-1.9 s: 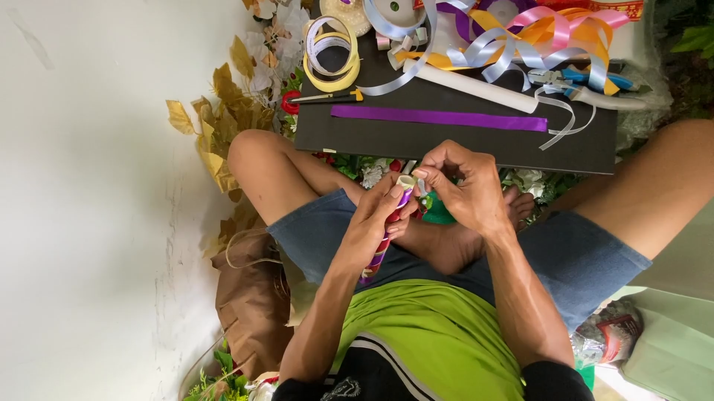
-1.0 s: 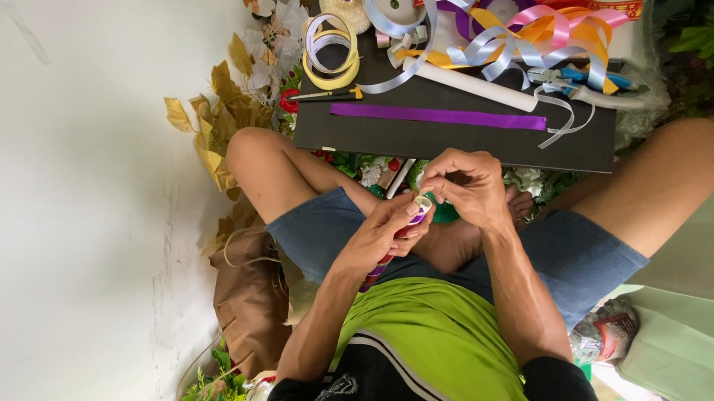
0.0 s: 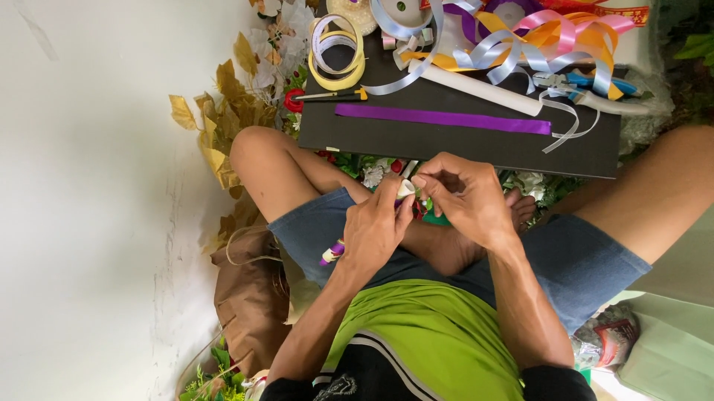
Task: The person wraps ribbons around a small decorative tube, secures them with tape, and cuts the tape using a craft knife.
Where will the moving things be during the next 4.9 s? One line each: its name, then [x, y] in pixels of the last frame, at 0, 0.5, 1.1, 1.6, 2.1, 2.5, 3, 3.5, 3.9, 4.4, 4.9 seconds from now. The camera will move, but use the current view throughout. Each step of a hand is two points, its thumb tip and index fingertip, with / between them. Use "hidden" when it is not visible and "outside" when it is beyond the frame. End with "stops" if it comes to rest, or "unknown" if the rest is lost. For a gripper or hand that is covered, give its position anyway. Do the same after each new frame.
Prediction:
purple and red ribbon-wrapped tube: [368, 225] [396, 206] [396, 204] [366, 220] [319, 234] [320, 234] [334, 240] [340, 246] [347, 247] [348, 246] [345, 239]
small piece of yellow tape: [332, 149] [332, 149] [332, 149] [332, 149] [332, 149] [329, 148] [323, 184] [332, 189] [339, 187] hidden hidden
left hand: [412, 196]/[402, 186] [408, 202]/[413, 203] [405, 205]/[411, 209] [369, 196]/[384, 205] [299, 182]/[320, 188] [304, 182]/[325, 188] [331, 186]/[346, 203] [342, 186]/[356, 208] [349, 189]/[368, 196] [345, 181]/[369, 198] [339, 181]/[363, 194]
right hand: [419, 177]/[416, 182] [416, 184]/[408, 183] [412, 188]/[405, 186] [431, 156]/[422, 157] [337, 149]/[334, 150] [343, 147]/[335, 149] [334, 189]/[326, 184] [354, 215]/[341, 193] [365, 211]/[348, 194] [365, 204]/[348, 189] [369, 180]/[365, 176]

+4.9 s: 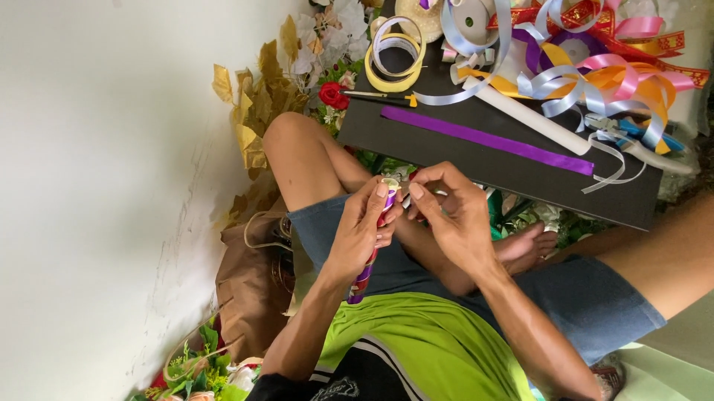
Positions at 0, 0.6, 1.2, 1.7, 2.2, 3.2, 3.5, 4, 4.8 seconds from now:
purple and red ribbon-wrapped tube: [373, 242] [373, 244] [371, 243] [378, 246] [403, 229] [515, 123] stops
left hand: [384, 183]/[403, 200] [386, 185]/[403, 204] [389, 186]/[409, 200] [404, 197]/[420, 216] [412, 171]/[435, 182] [373, 193]/[393, 191] [375, 193]/[393, 190] [379, 197]/[393, 191] [409, 70]/[404, 68]
right hand: [416, 188]/[411, 183] [405, 187]/[405, 195] [403, 185]/[410, 187] [413, 197]/[406, 188] [457, 197]/[437, 197] [494, 191]/[498, 178] [454, 254]/[448, 248] outside [653, 275]/[640, 280]

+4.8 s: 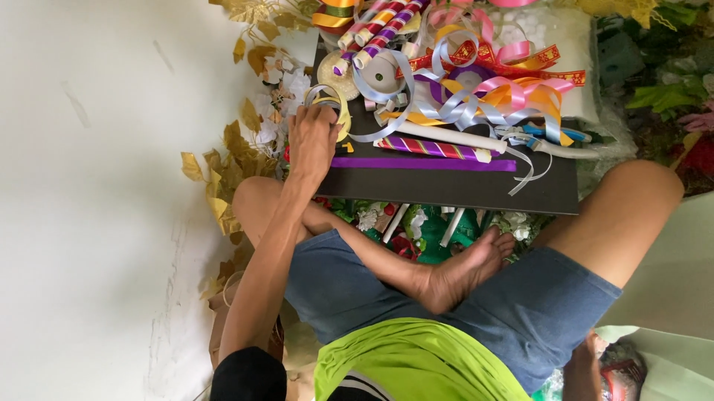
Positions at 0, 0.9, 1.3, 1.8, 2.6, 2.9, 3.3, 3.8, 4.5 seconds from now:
narrow yellow tape roll: [324, 107] [442, 244] [447, 257] [484, 254] [478, 248] [499, 258] [500, 248] [486, 261] [493, 241]
left hand: [339, 124]/[332, 125] [446, 256]/[449, 254] [451, 256]/[449, 232] [485, 247]/[492, 234] [495, 255]/[487, 237] [502, 240]/[504, 230] [499, 225]/[510, 232] [497, 241]/[506, 234] [500, 260]/[510, 264]
right hand: [619, 256]/[614, 264] [456, 241]/[456, 237] [466, 240]/[464, 238] [508, 210]/[508, 209] [511, 239]/[505, 238] [514, 221]/[507, 218] [521, 194]/[511, 183] [360, 157]/[352, 148] [297, 157]/[292, 153]

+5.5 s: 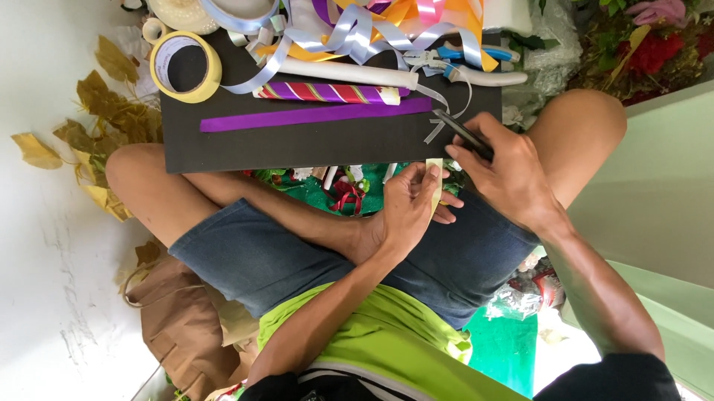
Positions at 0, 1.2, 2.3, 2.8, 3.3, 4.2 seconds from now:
narrow yellow tape roll: [434, 193] [434, 190] [430, 205] [431, 205] [431, 204] [447, 204]
black craft knife with yellow end: [464, 134] [441, 134] [471, 152] hidden hidden [468, 146]
left hand: [435, 170]/[447, 175] [435, 169]/[446, 177] [435, 177]/[447, 189] [435, 177]/[450, 190] [435, 177]/[449, 189] [448, 175]/[463, 183]
right hand: [451, 149]/[454, 140] [426, 155]/[450, 145] [495, 167]/[487, 150] [493, 163]/[462, 148] [497, 162]/[463, 148] [463, 158]/[458, 141]

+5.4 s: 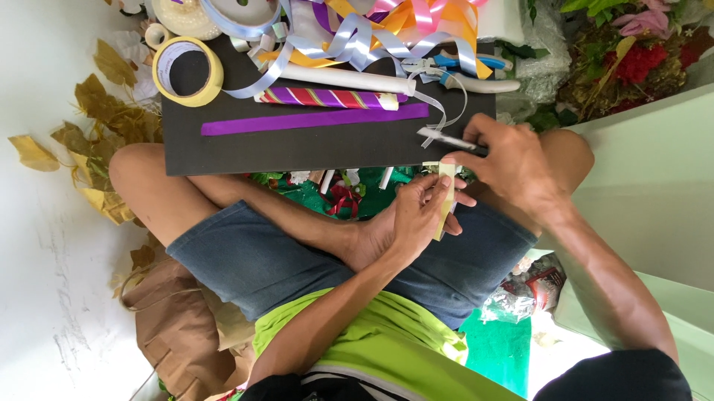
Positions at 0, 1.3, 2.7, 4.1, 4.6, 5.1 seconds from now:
narrow yellow tape roll: [445, 206] [443, 208] [415, 206] stops
black craft knife with yellow end: [456, 143] hidden [434, 142] [448, 142] [449, 149] [449, 155]
left hand: [445, 180]/[462, 185] [449, 181]/[465, 188] [414, 178]/[431, 183] stops
right hand: [450, 162]/[465, 147] [510, 166]/[468, 154] [433, 155]/[436, 154] [449, 154]/[445, 149] [453, 167]/[436, 160] [459, 165]/[429, 158]

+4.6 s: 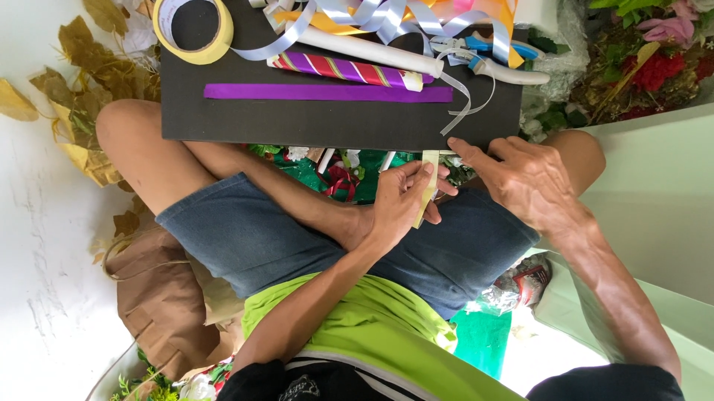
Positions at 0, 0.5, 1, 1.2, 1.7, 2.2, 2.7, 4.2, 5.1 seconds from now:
narrow yellow tape roll: [426, 194] [425, 194] [420, 195] [414, 193] [411, 190] [411, 189] [411, 191] [412, 192] [397, 188]
black craft knife with yellow end: [470, 137] [470, 144] [470, 151] [448, 134] [433, 131] [426, 129] [421, 124] hidden [428, 136]
left hand: [428, 166]/[444, 171] [426, 167]/[444, 171] [426, 165]/[442, 174] [414, 164]/[431, 169] [411, 160]/[429, 165] [411, 160]/[429, 166] [413, 159]/[429, 165] [409, 164]/[428, 167] [398, 155]/[415, 157]
right hand: [473, 156]/[455, 148] [477, 155]/[446, 145] [470, 163]/[466, 138] [447, 146]/[446, 144] [438, 143]/[438, 140] [422, 147]/[435, 135] [410, 148]/[439, 134] [464, 156]/[437, 146] [427, 146]/[419, 127]

